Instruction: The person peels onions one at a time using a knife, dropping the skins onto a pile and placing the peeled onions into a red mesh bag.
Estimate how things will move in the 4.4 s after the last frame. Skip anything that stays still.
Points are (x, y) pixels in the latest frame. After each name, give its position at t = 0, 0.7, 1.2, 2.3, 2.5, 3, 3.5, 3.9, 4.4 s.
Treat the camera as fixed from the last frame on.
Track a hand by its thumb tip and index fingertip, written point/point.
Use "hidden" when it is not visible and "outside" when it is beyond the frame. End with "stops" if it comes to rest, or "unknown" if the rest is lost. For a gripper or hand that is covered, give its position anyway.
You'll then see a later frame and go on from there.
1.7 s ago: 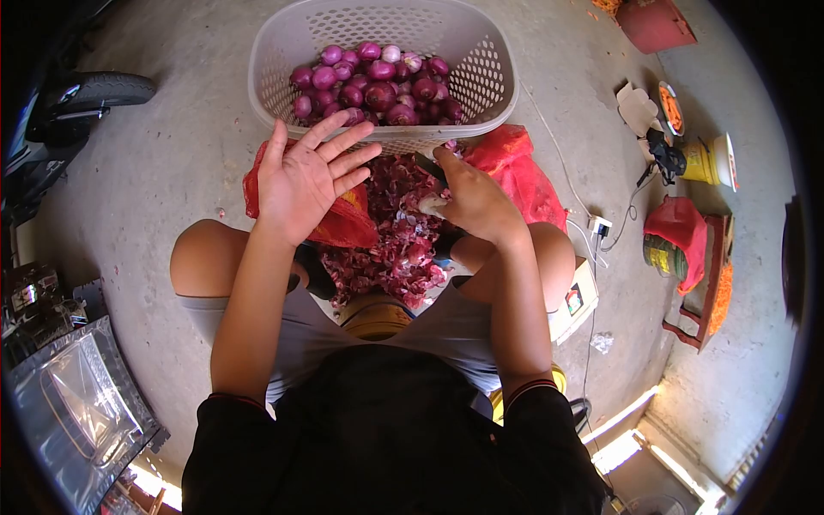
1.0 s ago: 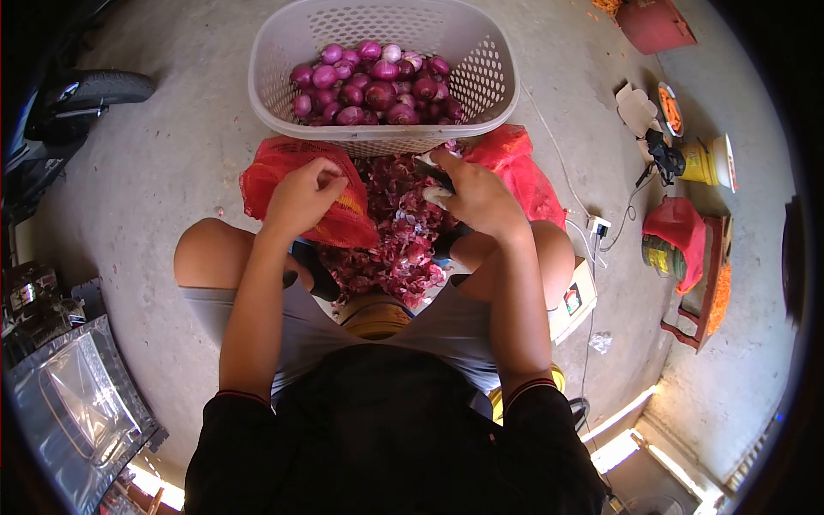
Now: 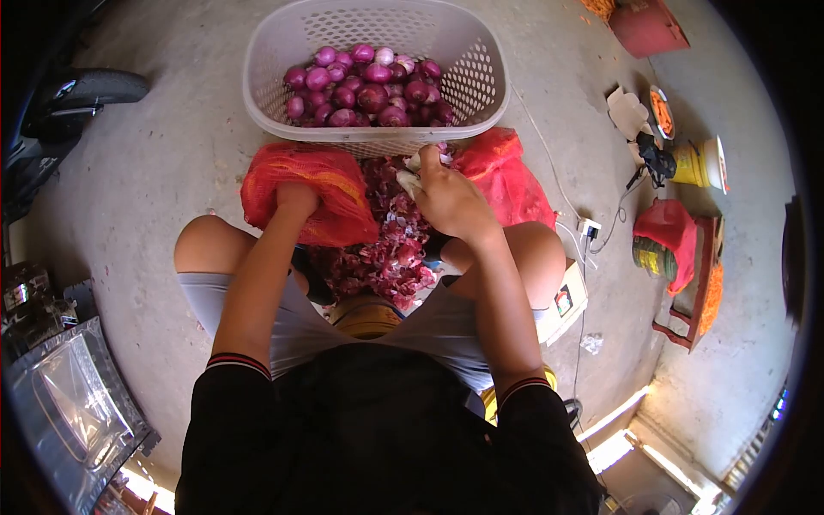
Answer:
small dark-handled knife: hidden hidden (416, 154) (428, 158) (420, 157) (413, 152) (416, 161) (376, 200) (429, 162)
red onion with papery skin: hidden hidden (344, 202) (390, 161) (385, 156) (385, 153) (388, 161) (375, 143) (375, 145)
red mesh bag with yellow band: (312, 192) (315, 193) (290, 183) stops
left hand: (313, 192)/(308, 193) (318, 200)/(314, 193) (357, 179)/(363, 183) (393, 182)/(388, 135) (391, 182)/(380, 132) (396, 184)/(371, 133) (384, 172)/(388, 134) (354, 144)/(363, 123) (345, 135)/(378, 130)
right hand: (408, 177)/(423, 160) (406, 184)/(417, 160) (418, 177)/(426, 154) (409, 183)/(420, 159) (406, 183)/(413, 164) (415, 179)/(412, 169) (418, 188)/(424, 165) (388, 219)/(384, 189) (405, 191)/(433, 167)

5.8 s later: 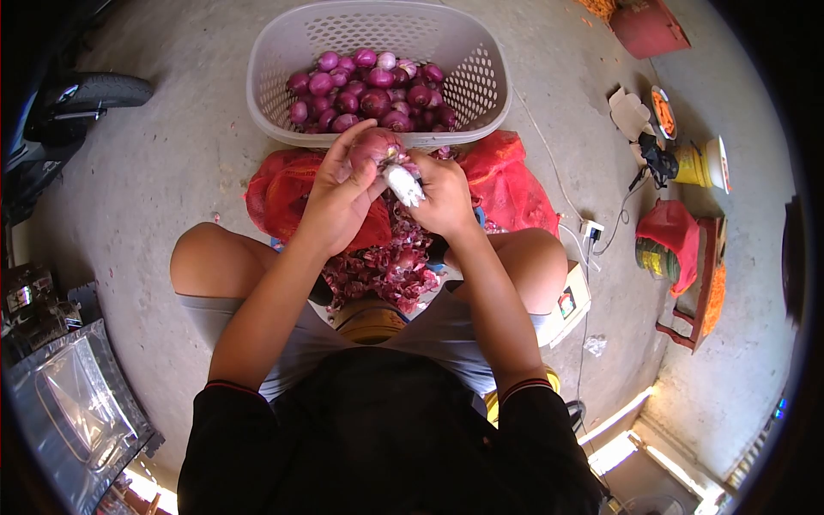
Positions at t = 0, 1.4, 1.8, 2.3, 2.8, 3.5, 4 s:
small dark-handled knife: hidden (406, 163) (401, 164) (396, 167) (414, 164) (422, 178) (425, 177)
red onion with papery skin: (376, 151) (366, 151) (366, 147) (364, 145) (363, 138) (377, 183) (377, 182)
left hand: (371, 159)/(371, 123) (381, 172)/(369, 131) (382, 168)/(364, 124) (356, 145)/(353, 121) (363, 146)/(351, 106) (369, 177)/(400, 149) (373, 179)/(399, 150)
right hand: (390, 183)/(403, 171) (416, 196)/(418, 165) (413, 200)/(417, 168) (403, 206)/(406, 160) (419, 197)/(419, 169) (408, 201)/(414, 184) (414, 196)/(420, 183)

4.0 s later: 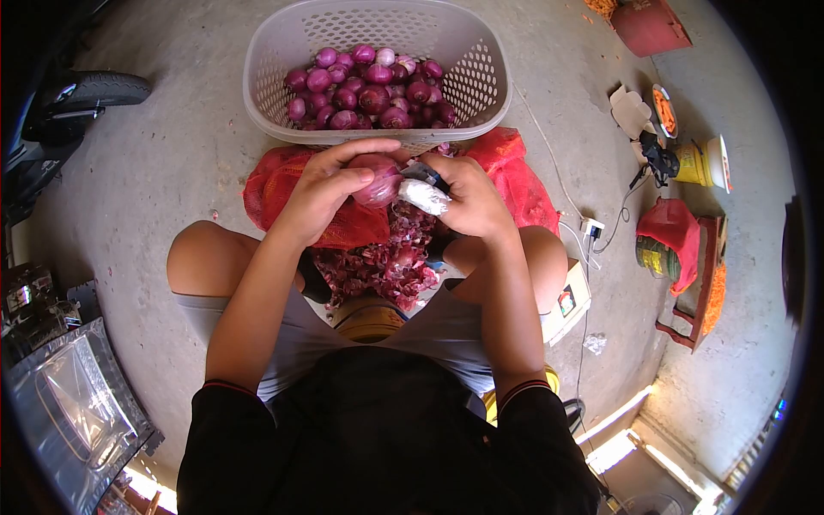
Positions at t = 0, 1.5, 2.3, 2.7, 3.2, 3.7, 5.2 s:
small dark-handled knife: (422, 174) (412, 159) (408, 157) (400, 158) (386, 163) (412, 170) (420, 177)
red onion with papery skin: (373, 179) (363, 160) (368, 162) (359, 146) (349, 137) (350, 139) (375, 179)
left hand: (369, 176)/(396, 146) (350, 157)/(374, 123) (357, 161)/(375, 128) (336, 143)/(360, 112) (318, 134)/(352, 113) (330, 138)/(345, 102) (372, 168)/(391, 149)
right hand: (411, 194)/(418, 180) (428, 196)/(414, 165) (426, 194)/(418, 166) (415, 197)/(404, 164) (388, 203)/(394, 164) (413, 202)/(414, 175) (423, 204)/(415, 185)

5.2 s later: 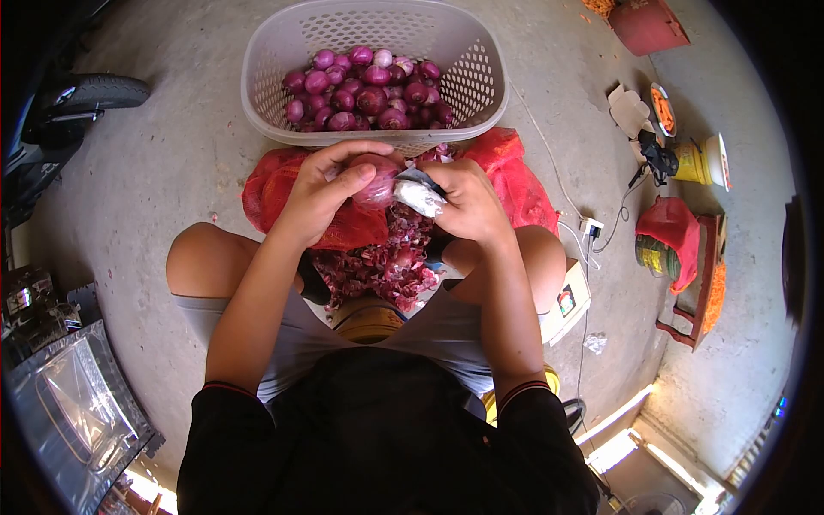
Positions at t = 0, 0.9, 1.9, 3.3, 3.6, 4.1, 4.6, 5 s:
small dark-handled knife: (417, 178) (415, 177) (416, 178) (389, 164) (385, 164) (386, 169) stops
red onion with papery skin: (372, 180) (371, 177) (372, 180) (353, 152) (355, 151) (354, 153) (363, 150) (364, 153)
left hand: (369, 169)/(387, 149) (367, 168)/(384, 145) (370, 172)/(385, 150) (328, 130)/(357, 130) (327, 126)/(361, 133) (333, 132)/(355, 128) (350, 161)/(365, 116) (368, 179)/(368, 122)
right hand: (421, 204)/(412, 186) (412, 201)/(419, 188) (410, 203)/(410, 189) (407, 194)/(398, 151) (407, 191)/(399, 156) (402, 193)/(401, 155) (392, 191)/(407, 134) (399, 199)/(405, 144)

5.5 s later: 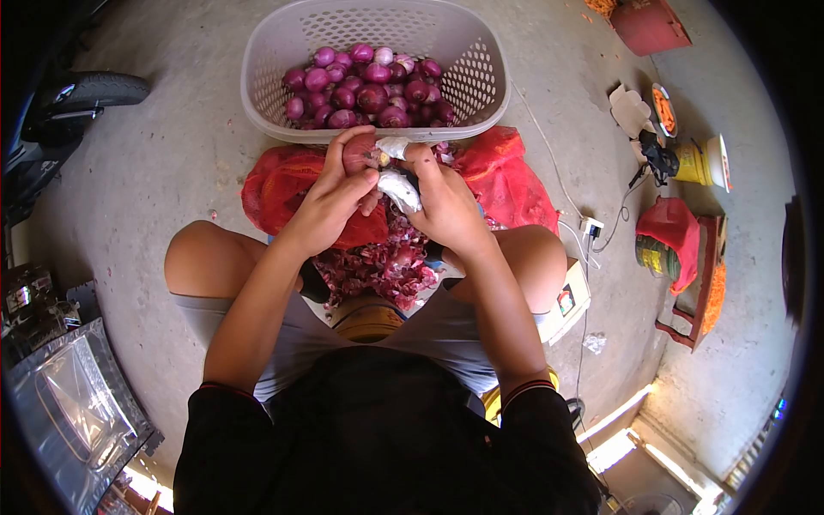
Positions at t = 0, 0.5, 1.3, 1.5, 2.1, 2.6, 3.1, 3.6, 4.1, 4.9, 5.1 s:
small dark-handled knife: (398, 170) (380, 163) hidden hidden (439, 188) (440, 185) (423, 182) (431, 166) (409, 178) (410, 174) (411, 171)
left hand: (368, 174)/(372, 129) (365, 169)/(373, 141) (355, 168)/(373, 136) (353, 158)/(374, 132) (346, 152)/(364, 126) (341, 147)/(362, 125) (362, 161)/(365, 129) (393, 181)/(369, 136) (382, 178)/(374, 140) stops
right hand: (399, 196)/(403, 150) (399, 194)/(397, 158) (439, 206)/(432, 154) (435, 206)/(426, 149) (431, 202)/(416, 174) (440, 201)/(427, 172) (437, 197)/(428, 158) (440, 192)/(438, 143) (426, 204)/(418, 148) (420, 200)/(412, 150) (421, 199)/(416, 150)

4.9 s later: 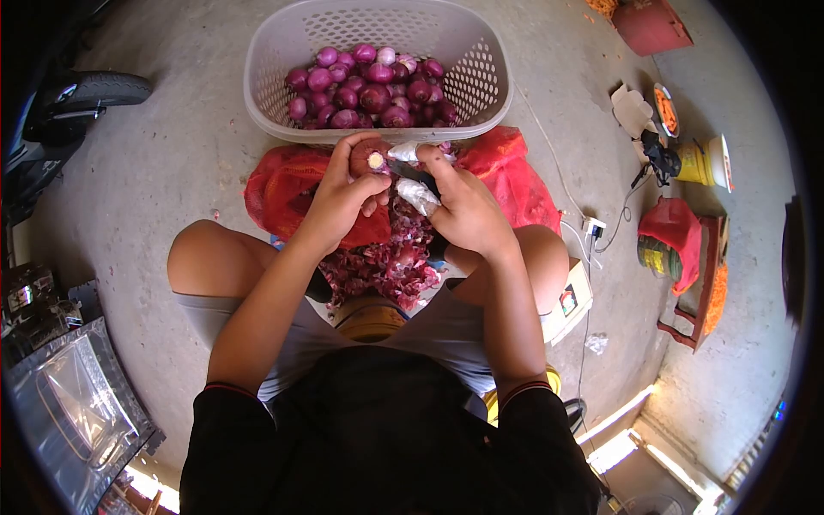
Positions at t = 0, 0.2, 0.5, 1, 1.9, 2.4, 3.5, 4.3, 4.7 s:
small dark-handled knife: (413, 174) (413, 171) (437, 151) (414, 180) (422, 181) (430, 182) (437, 154) (440, 142) (417, 166)
red onion with papery skin: (369, 160) (372, 159) (383, 169) (377, 164) (377, 161) (379, 167) (382, 152) (390, 158) (382, 157)
left hand: (384, 180)/(378, 139) (387, 179)/(378, 140) (392, 190)/(387, 145) (390, 190)/(390, 129) (378, 189)/(385, 130) (377, 194)/(391, 132) (389, 163)/(376, 124) (392, 178)/(383, 129) (388, 174)/(383, 124)
right hand: (423, 200)/(415, 150) (424, 199)/(419, 150) (438, 178)/(438, 128) (432, 206)/(424, 144) (424, 203)/(425, 147) (424, 198)/(420, 152) (432, 177)/(426, 131) (433, 165)/(436, 124) (437, 189)/(431, 136)

